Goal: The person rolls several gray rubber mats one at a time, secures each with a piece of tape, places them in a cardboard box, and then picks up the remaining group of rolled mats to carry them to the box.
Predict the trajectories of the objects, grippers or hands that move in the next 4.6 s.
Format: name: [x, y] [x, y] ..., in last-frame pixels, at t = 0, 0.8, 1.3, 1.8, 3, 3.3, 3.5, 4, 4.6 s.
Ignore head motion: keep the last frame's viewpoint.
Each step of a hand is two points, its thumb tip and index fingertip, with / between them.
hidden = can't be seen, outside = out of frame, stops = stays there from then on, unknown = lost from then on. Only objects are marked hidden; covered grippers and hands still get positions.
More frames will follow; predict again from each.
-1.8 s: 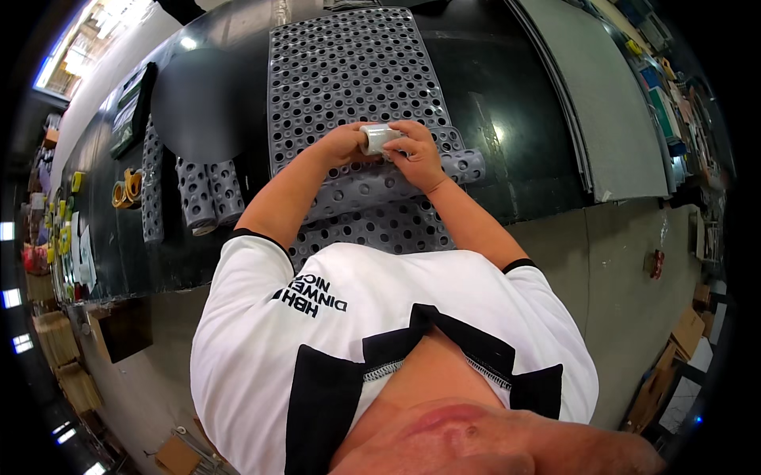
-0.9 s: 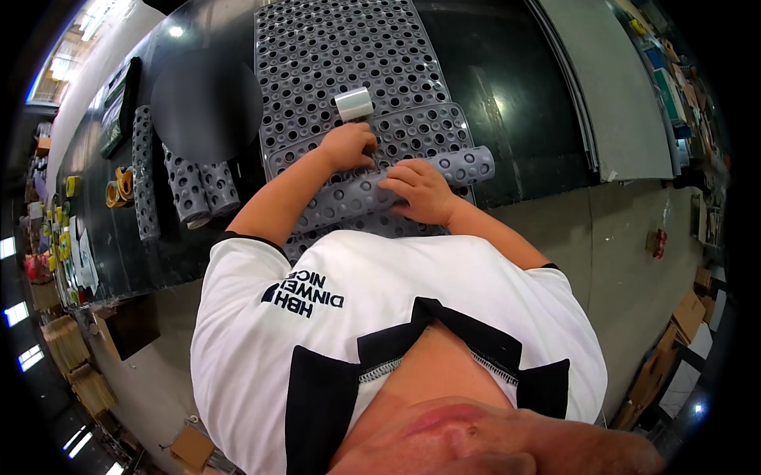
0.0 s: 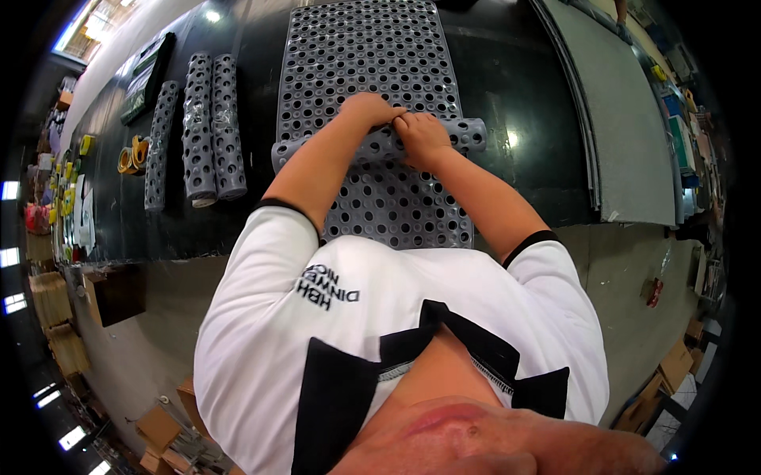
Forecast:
roll of clear wrapping tape: hidden hidden hidden hidden [408, 148] [310, 200] [280, 206] [218, 220] [196, 216]
gray perforated rubber mat: [380, 142] [383, 137] [383, 142] [389, 158] [443, 110] [440, 85] [427, 83] [164, 120] [179, 137]
left hand: [398, 111]/[371, 96] [382, 148]/[373, 111] [370, 172]/[377, 131] [359, 185]/[380, 146] [426, 130]/[421, 131] [332, 182]/[331, 184] [269, 214]/[263, 214] [259, 219]/[256, 205] [240, 215]/[237, 203]
right hand: [407, 156]/[397, 124] [396, 158]/[391, 114] [384, 175]/[396, 121] [392, 176]/[414, 134] [417, 109]/[439, 81] [434, 99]/[452, 73] [432, 103]/[437, 62] [177, 104]/[150, 119] [246, 147]/[233, 132]

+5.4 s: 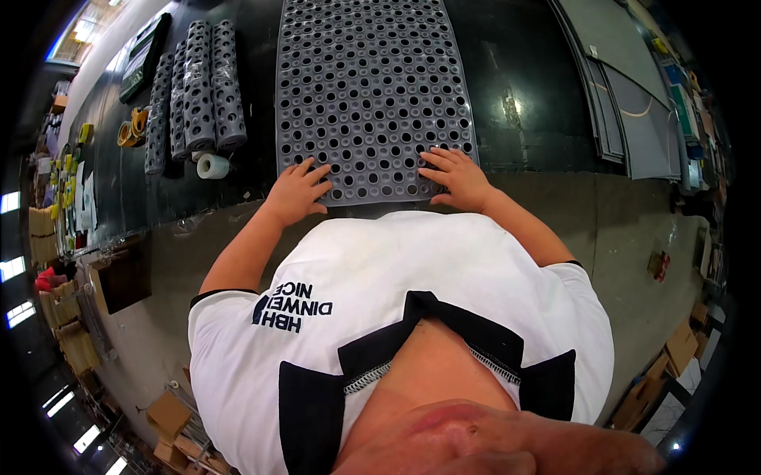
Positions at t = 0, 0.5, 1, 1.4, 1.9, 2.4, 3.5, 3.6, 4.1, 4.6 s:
gray perforated rubber mat: [373, 95] [369, 86] [370, 91] [369, 84] [369, 86] [367, 80] [368, 66] [369, 65] [360, 53] [358, 37]
left hand: [321, 209]/[328, 185] [285, 119]/[290, 109] [322, 180]/[319, 170] [315, 148]/[309, 143] [326, 177]/[327, 160] [314, 156]/[310, 152] [328, 123]/[316, 113] [335, 125]/[318, 109] [324, 67]/[300, 47] [333, 26]/[321, 26]
right hand: [437, 202]/[422, 171] [444, 76]/[444, 73] [440, 152]/[440, 150] [426, 152]/[418, 139] [435, 164]/[432, 150] [430, 135]/[439, 135] [421, 119]/[427, 105] [420, 113]/[425, 97] [406, 78]/[414, 69] [394, 57]/[392, 29]

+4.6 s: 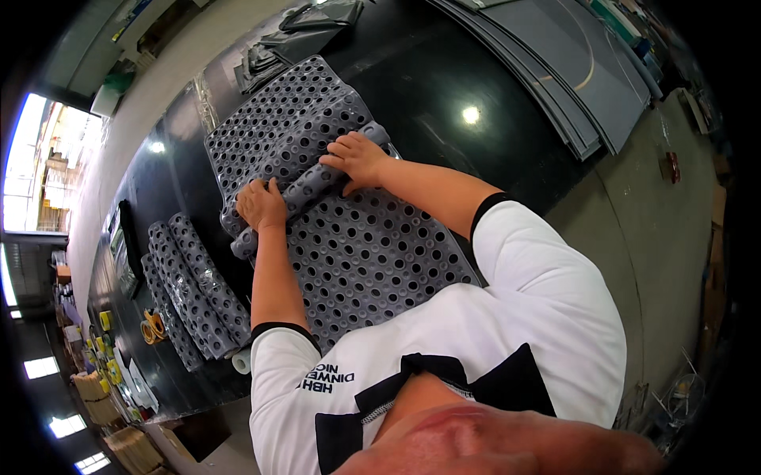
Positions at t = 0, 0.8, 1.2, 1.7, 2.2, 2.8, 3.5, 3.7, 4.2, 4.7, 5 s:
roll of clear wrapping tape: [243, 361] [243, 361] [243, 361] [243, 361] [243, 361] [243, 361] [243, 361] [243, 361] [246, 345] [288, 228] [338, 221]
gray perforated rubber mat: [302, 164] [355, 254] [335, 227] [350, 243] [353, 236] [341, 186] [361, 266] [359, 269] [354, 250] [357, 251] [367, 253]
left hand: [273, 182]/[262, 186] [376, 306]/[354, 285] [331, 209]/[312, 194] [293, 281]/[278, 281] [352, 272]/[333, 257] [334, 225]/[317, 185] [364, 287]/[351, 254] [343, 295]/[321, 275] [237, 342]/[241, 340] [280, 234]/[282, 215] [335, 206]/[342, 200]
right hand: [344, 188]/[325, 161] [424, 281]/[420, 254] [435, 218]/[417, 185] [448, 213]/[448, 189] [434, 211]/[441, 205] [397, 145]/[409, 145] [376, 269]/[363, 250] [373, 264]/[364, 248] [352, 247]/[360, 235] [337, 249]/[334, 221] [342, 236]/[332, 216]

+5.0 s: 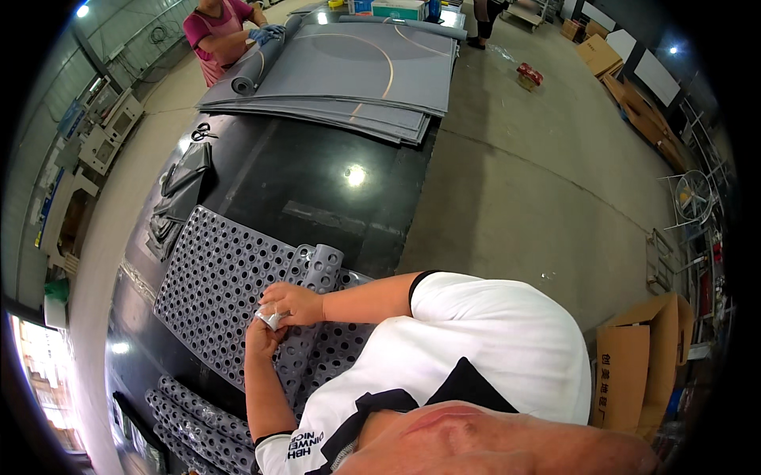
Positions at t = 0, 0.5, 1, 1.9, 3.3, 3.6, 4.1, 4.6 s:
roll of clear wrapping tape: [270, 317] [258, 305] [257, 306] [252, 319] hidden hidden hidden hidden
gray perforated rubber mat: [304, 327] [301, 335] [298, 337] [309, 334] [276, 328] [266, 312] [278, 323] [294, 332]
left hand: [265, 310]/[269, 303] [250, 312]/[245, 306] [246, 313]/[232, 306] [293, 340]/[291, 332] [305, 360]/[272, 342] [277, 333]/[248, 316] [297, 349]/[268, 326] [302, 354]/[273, 329]
right hand: [279, 325]/[261, 314] [292, 332]/[291, 331] [291, 343]/[291, 333] [321, 338]/[297, 335] [305, 330]/[272, 314] [294, 318]/[262, 297] [304, 329]/[278, 300] [319, 338]/[291, 312]

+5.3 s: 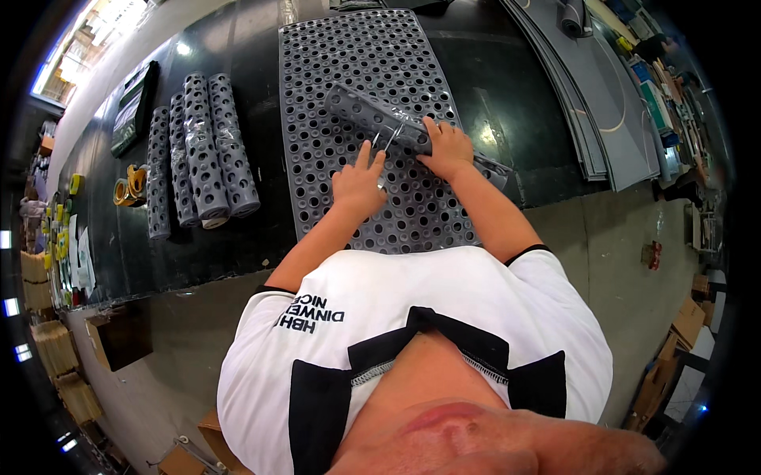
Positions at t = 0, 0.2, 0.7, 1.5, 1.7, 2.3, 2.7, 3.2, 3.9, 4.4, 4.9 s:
roll of clear wrapping tape: [379, 184] [375, 196] [374, 196] [308, 208] [253, 236] [230, 236] [238, 240] stops
gray perforated rubber mat: [413, 134] [405, 151] [415, 145] [425, 106] [371, 96] [261, 120] stops
gray perforated rubber mat: [371, 125] [371, 125] [371, 125] [371, 125] [371, 125] [371, 125] [373, 146] [377, 150] [372, 128] [371, 122] [369, 119]
left hand: [377, 196]/[380, 154] [376, 205]/[377, 159] [387, 170]/[367, 157] [316, 212]/[316, 214] [282, 241]/[277, 242] [254, 240]/[251, 229] [330, 276]/[335, 244] [317, 153]/[309, 150] [322, 221]/[318, 218] [323, 211]/[322, 196] [336, 228]/[336, 211]
right hand: [420, 160]/[426, 117] [426, 159]/[433, 129] [423, 165]/[429, 125] [413, 123]/[411, 84] [373, 116]/[339, 88] [305, 148]/[289, 120] [438, 251]/[422, 222] [458, 182]/[451, 176] [443, 209]/[437, 199] [436, 207]/[432, 191] [441, 210]/[438, 196]

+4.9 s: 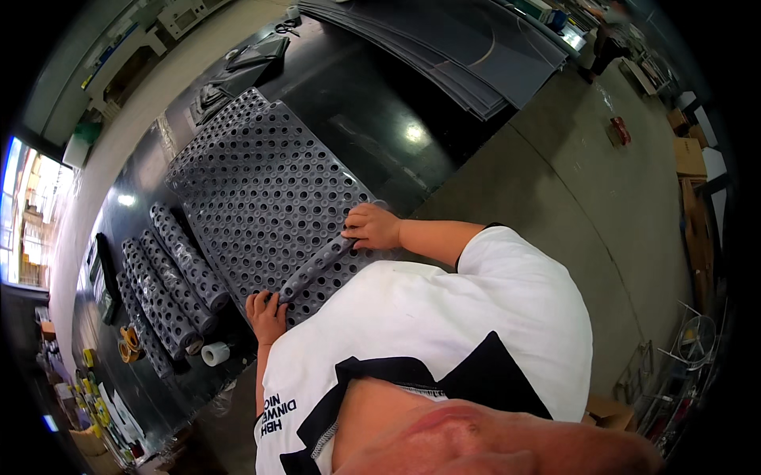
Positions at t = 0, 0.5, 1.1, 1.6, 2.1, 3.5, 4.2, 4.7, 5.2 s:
gray perforated rubber mat: [268, 204] [269, 208] [273, 210] [268, 205] [266, 196] [251, 180] [229, 171] [280, 228] [284, 230]
left hand: [285, 308]/[276, 295] [279, 310]/[271, 301] [260, 285]/[256, 289] [267, 284]/[258, 279] [254, 264]/[244, 261] [234, 198]/[226, 196] [217, 198]/[206, 184] [293, 282]/[274, 272] [255, 295]/[239, 301]
right hand: [358, 245]/[346, 236] [354, 244]/[347, 236] [335, 218]/[337, 206] [330, 217]/[333, 206] [319, 216]/[324, 203] [272, 190]/[266, 170] [252, 165]/[249, 150] [328, 249]/[325, 228] [353, 203]/[365, 207]

